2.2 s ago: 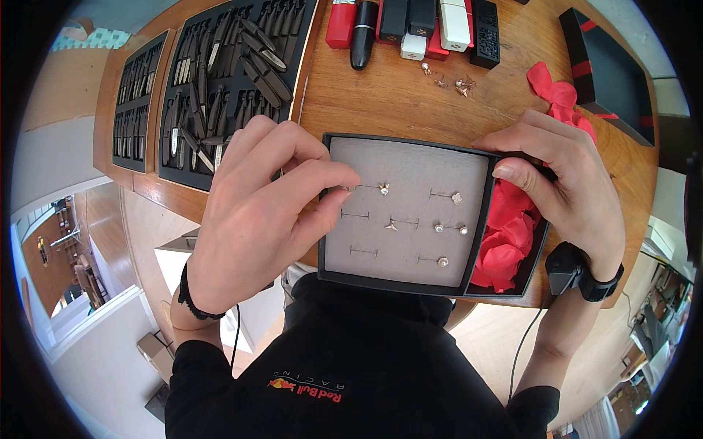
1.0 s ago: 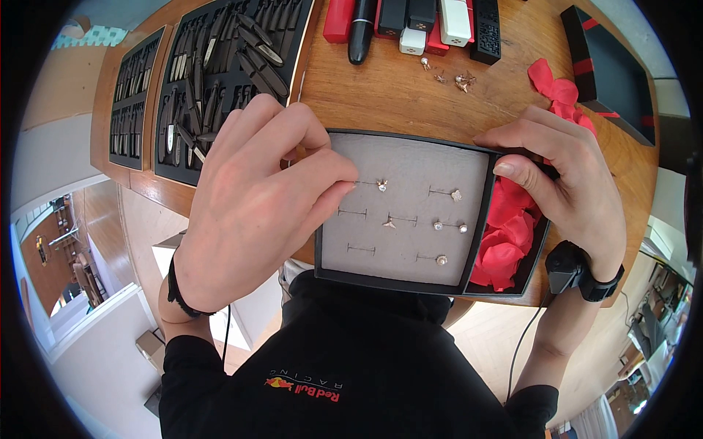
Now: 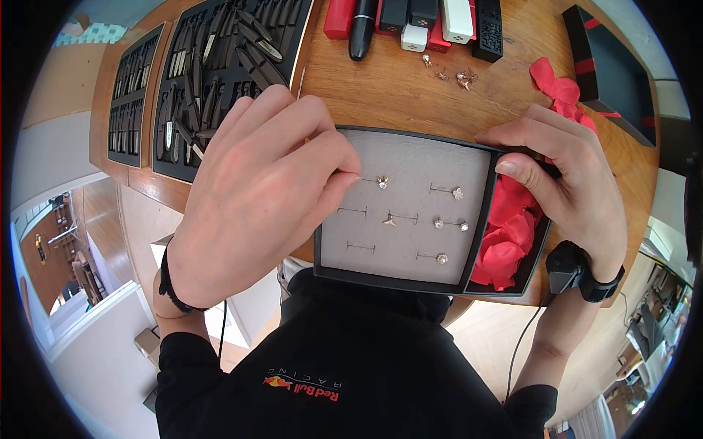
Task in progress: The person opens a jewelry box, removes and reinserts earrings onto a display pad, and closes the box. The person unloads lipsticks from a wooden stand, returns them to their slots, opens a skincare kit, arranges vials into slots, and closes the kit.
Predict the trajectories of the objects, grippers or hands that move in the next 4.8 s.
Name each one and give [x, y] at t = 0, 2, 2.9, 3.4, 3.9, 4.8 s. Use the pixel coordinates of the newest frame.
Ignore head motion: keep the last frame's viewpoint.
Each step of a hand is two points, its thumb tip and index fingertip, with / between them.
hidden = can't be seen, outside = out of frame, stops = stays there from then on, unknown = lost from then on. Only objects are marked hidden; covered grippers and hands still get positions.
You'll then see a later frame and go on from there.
left hand: [333, 179]/[333, 169] [357, 179]/[363, 169] [359, 118]/[349, 105] outside/[300, 22] [307, 20]/[290, 40] [329, 22]/outside
right hand: [496, 170]/[494, 138] [495, 169]/[494, 138] [496, 170]/[494, 138] [495, 176]/[493, 141] [476, 107]/[463, 73] [462, 120]/[451, 94]

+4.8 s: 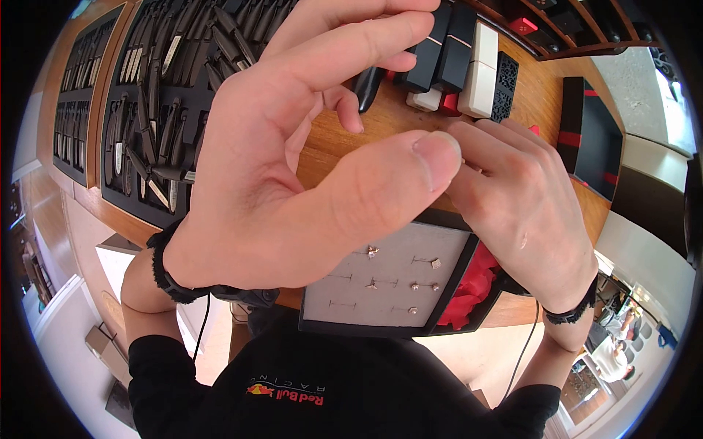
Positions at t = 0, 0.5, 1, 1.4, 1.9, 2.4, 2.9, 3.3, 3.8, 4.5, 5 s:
gold pearl earring: hidden hidden [468, 238] [453, 246] [456, 261] [451, 266] [442, 266] [442, 269] [441, 265] [322, 282] [326, 279]
left hand: [382, 121]/[409, 34] [400, 134]/[426, 60] [426, 262]/[442, 232] [426, 264]/[440, 236] [424, 275]/[432, 257] [419, 276]/[447, 250] [413, 271]/[437, 252] [415, 267]/[444, 255] [401, 260]/[435, 252] [291, 293]/[310, 282] [295, 287]/[311, 281]
right hand: [453, 194]/[450, 169] [444, 176]/[440, 164] [460, 252]/[507, 231] [445, 257]/[487, 244] [455, 254]/[491, 252] [449, 258]/[490, 252] [448, 261]/[480, 258] [446, 263]/[486, 262] [449, 262]/[486, 256] [460, 269]/[481, 251] [456, 269]/[478, 253]

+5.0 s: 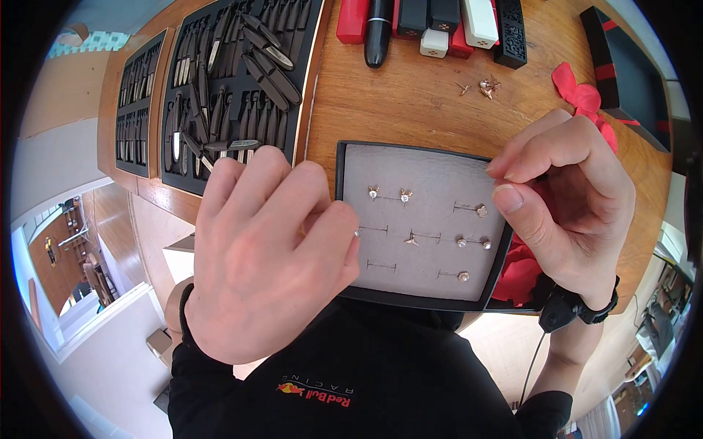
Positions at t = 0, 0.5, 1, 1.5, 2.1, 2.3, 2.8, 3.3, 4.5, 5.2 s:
small gold stud earring: [464, 89] [464, 89] [464, 89] [464, 89] [464, 89] [464, 89] [464, 89] [464, 104] [482, 202] [436, 243]
left hand: [327, 244]/[338, 230] [334, 252]/[342, 231] [348, 247]/[344, 231] [338, 245]/[336, 228] [456, 111]/[455, 66] [424, 3]/[407, 17] outside/[359, 35] [396, 9]/[403, 41] [430, 36]/[427, 65] [444, 46]/[441, 68]
right hand: [493, 202]/[514, 178] [489, 208]/[508, 186] [488, 207]/[507, 186] [486, 208]/[509, 189] [494, 205]/[518, 181] [533, 162]/[546, 141] [498, 99]/[479, 74] [493, 108]/[489, 92] [497, 200]/[490, 184] [439, 254]/[435, 234]

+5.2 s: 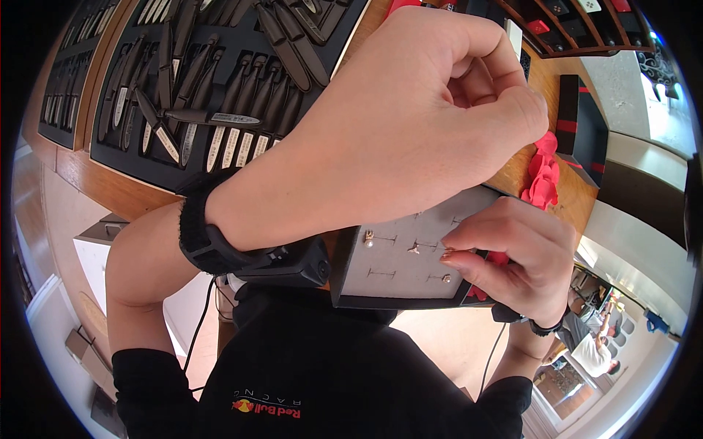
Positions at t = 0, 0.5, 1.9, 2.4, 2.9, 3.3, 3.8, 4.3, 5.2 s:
small gold stud earring: [447, 252] [408, 253] [504, 219] [502, 221] [501, 223] [498, 223] stops
left hand: [535, 115]/[515, 122] [527, 121]/[505, 128] [476, 217]/[505, 206] [468, 213]/[500, 211] [467, 215]/[491, 214] [467, 217]/[482, 215] [461, 219]/[477, 219] stops
right hand: [445, 261]/[453, 246] [424, 266]/[429, 251] [492, 222]/[502, 211] [497, 223]/[504, 215] [491, 227]/[503, 218] [490, 227]/[504, 220] [485, 233]/[500, 220] stops

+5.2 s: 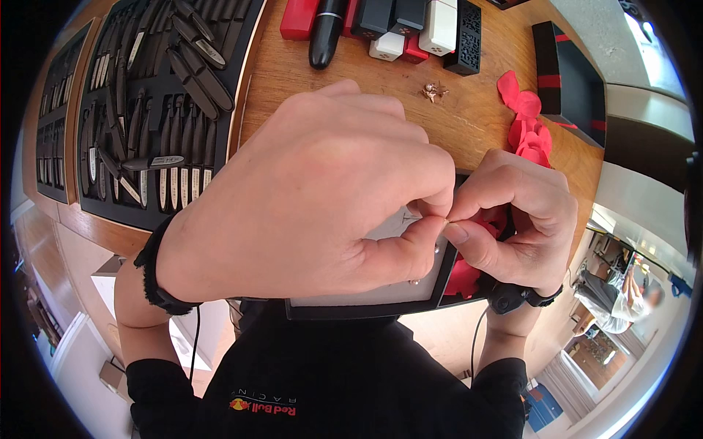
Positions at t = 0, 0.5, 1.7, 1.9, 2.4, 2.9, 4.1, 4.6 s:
small gold stud earring: [448, 221] [449, 219] [418, 224] [351, 285] hidden hidden hidden hidden
left hand: [404, 221]/[416, 220] [412, 227]/[432, 209] [369, 229]/[399, 208] [318, 284]/[341, 275] [291, 305]/[306, 297] [289, 295]/[304, 287] [291, 302]/[309, 288] [290, 304]/[308, 288]
right hand: [443, 229]/[455, 216] [445, 223]/[457, 212] [479, 192]/[480, 181] [472, 201]/[476, 189] [461, 210]/[470, 197] [454, 217]/[465, 201] stops

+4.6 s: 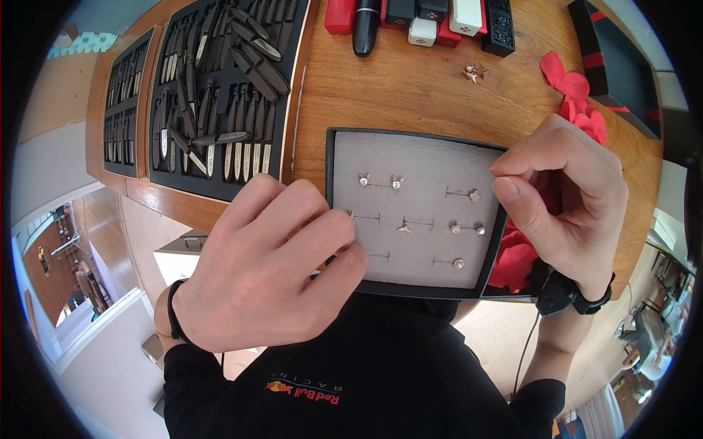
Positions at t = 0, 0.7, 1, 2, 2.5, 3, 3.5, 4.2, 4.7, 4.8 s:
left hand: [333, 274]/[348, 255] [334, 266]/[346, 253] [334, 267]/[347, 254] [332, 261]/[342, 252] [329, 255]/[340, 251] [332, 252]/[343, 248] [331, 255]/[343, 248] [327, 254]/[341, 249] [414, 61]/[369, 46] outside/[364, 5]

